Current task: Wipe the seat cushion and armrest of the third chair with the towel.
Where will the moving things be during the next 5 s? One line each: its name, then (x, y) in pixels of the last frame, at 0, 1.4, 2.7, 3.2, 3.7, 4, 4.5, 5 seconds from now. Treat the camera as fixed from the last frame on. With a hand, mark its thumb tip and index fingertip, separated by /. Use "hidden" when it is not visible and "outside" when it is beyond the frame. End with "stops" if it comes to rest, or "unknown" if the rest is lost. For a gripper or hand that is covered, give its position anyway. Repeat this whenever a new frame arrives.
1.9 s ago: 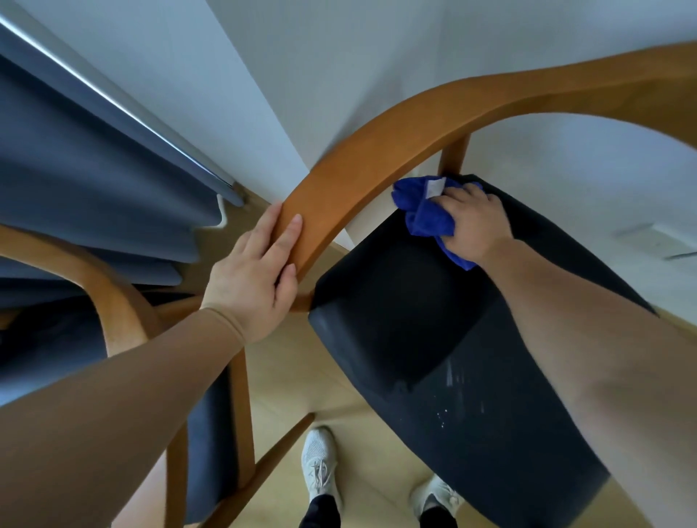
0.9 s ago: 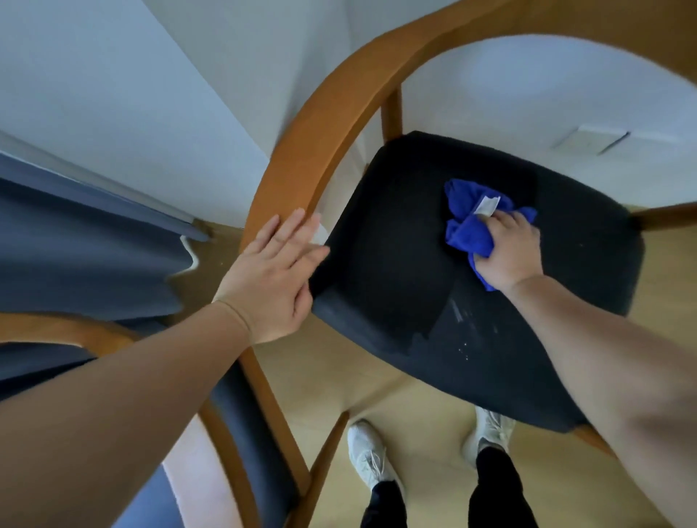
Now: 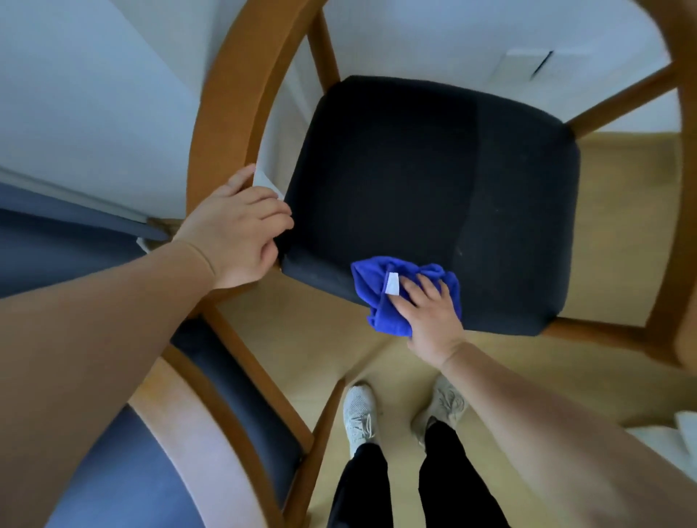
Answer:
blue towel: (396, 291) (504, 281) (447, 219) (542, 247) (520, 208) (445, 171) (551, 188) (493, 131)
left hand: (271, 239)/(279, 228) (286, 251)/(304, 236) (409, 260)/(404, 205) (411, 259)/(405, 204) (412, 245)/(405, 200) (404, 229)/(398, 184) stops
right hand: (412, 343)/(394, 303) (498, 333)/(505, 288) (443, 256)/(442, 215) (524, 275)/(547, 242) (502, 244)/(524, 204) (444, 205)/(443, 160) (542, 218)/(560, 181) (485, 169)/(500, 116)

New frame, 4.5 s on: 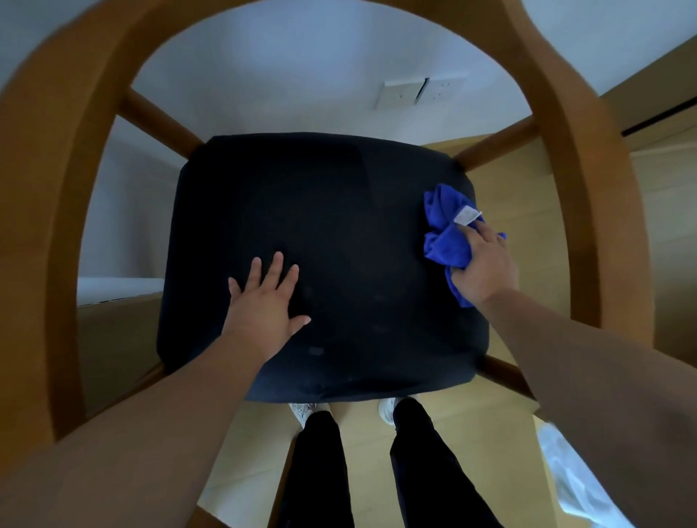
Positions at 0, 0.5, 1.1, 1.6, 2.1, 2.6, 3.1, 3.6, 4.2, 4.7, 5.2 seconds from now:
blue towel: (452, 233) (383, 187) (392, 173) (451, 224) (284, 234) (249, 297) (314, 371) (297, 386) outside (8, 482) (38, 262)
left hand: (310, 311)/(294, 260) (308, 312)/(294, 259) (308, 313)/(294, 260) (303, 313)/(288, 265) (233, 406)/(236, 377) (217, 487)/(222, 448) (216, 486)/(215, 446) (181, 521)/(179, 473) outside outside (45, 424)/(23, 391)
right hand: (450, 266)/(459, 223) (383, 227)/(386, 170) (394, 204)/(392, 158) (442, 249)/(458, 213) (319, 261)/(291, 216) (285, 319)/(243, 292) (343, 396)/(302, 369) (342, 409)/(283, 379) outside (87, 455)/outside (134, 258)/(13, 270)

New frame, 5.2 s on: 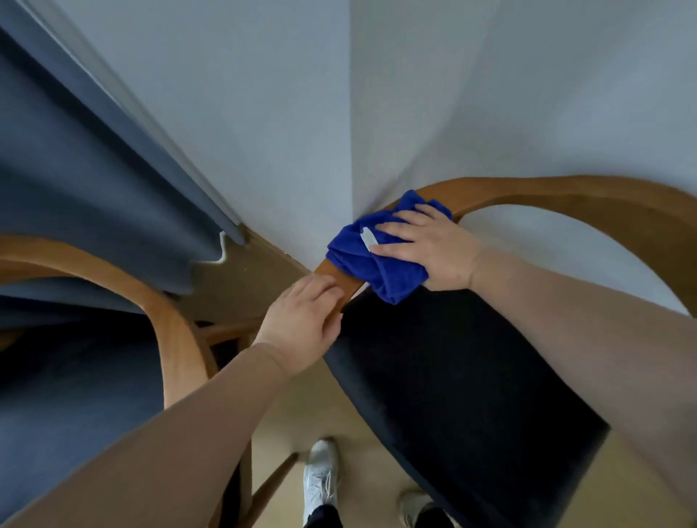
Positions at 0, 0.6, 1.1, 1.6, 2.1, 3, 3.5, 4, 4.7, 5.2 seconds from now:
blue towel: (381, 250) (471, 195) (538, 193) (614, 206) (648, 217) outside outside outside outside (669, 414)
left hand: (335, 318)/(339, 297) (363, 290)/(379, 251) (369, 282)/(377, 254) (364, 286)/(380, 253) (381, 309)/(394, 279) (473, 425)/(488, 398) (487, 467)/(498, 440) (448, 517)/(460, 491) (418, 428)/(438, 404) (417, 278)/(437, 244)
right hand: (412, 280)/(373, 247) (478, 224)/(468, 174) (543, 222)/(535, 176) (619, 240)/(616, 187) (644, 253)/(653, 194) outside (692, 449)/outside outside outside (643, 425)/outside

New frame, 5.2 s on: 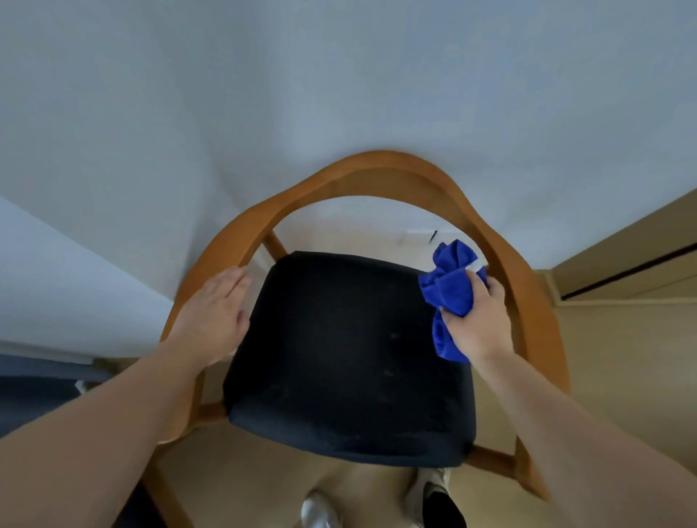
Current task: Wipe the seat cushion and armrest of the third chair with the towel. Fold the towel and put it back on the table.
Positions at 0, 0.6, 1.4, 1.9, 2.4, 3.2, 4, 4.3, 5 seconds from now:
blue towel: (450, 290) (409, 188) (449, 203) (340, 184) (322, 229) (144, 364) hidden hidden hidden
left hand: (247, 308)/(248, 273) (242, 292)/(234, 256) (240, 293)/(235, 257) (241, 288)/(238, 246) (238, 286)/(238, 256) outside unknown
right hand: (443, 307)/(460, 273) (388, 190)/(439, 186) (431, 201)/(468, 212) (314, 194)/(363, 180) (311, 242)/(323, 214) (91, 426)/(63, 304) unknown

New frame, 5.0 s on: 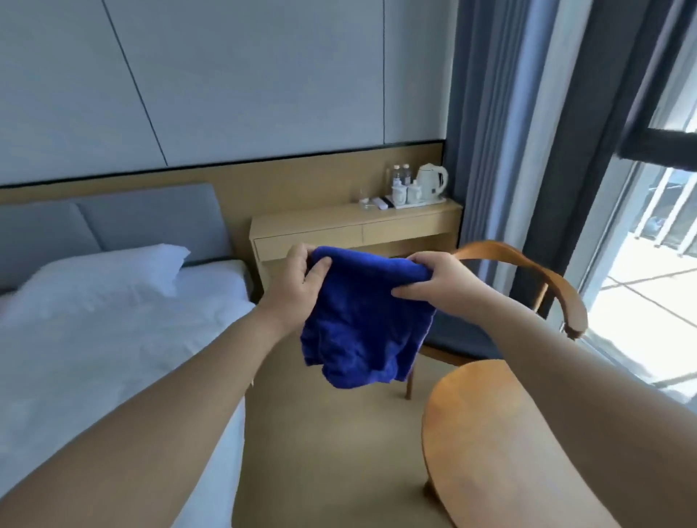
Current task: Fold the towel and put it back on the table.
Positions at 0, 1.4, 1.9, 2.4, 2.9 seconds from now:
blue towel: (365, 316) (302, 203) (300, 206) (297, 211) (298, 215)
left hand: (329, 254)/(331, 259) (292, 203)/(291, 186) (293, 207)/(289, 195) (290, 214)/(288, 205) (291, 218)/(288, 210)
right hand: (395, 291)/(396, 275) (312, 189)/(317, 184) (308, 200)/(306, 192) (307, 204)/(304, 204) (306, 211)/(309, 207)

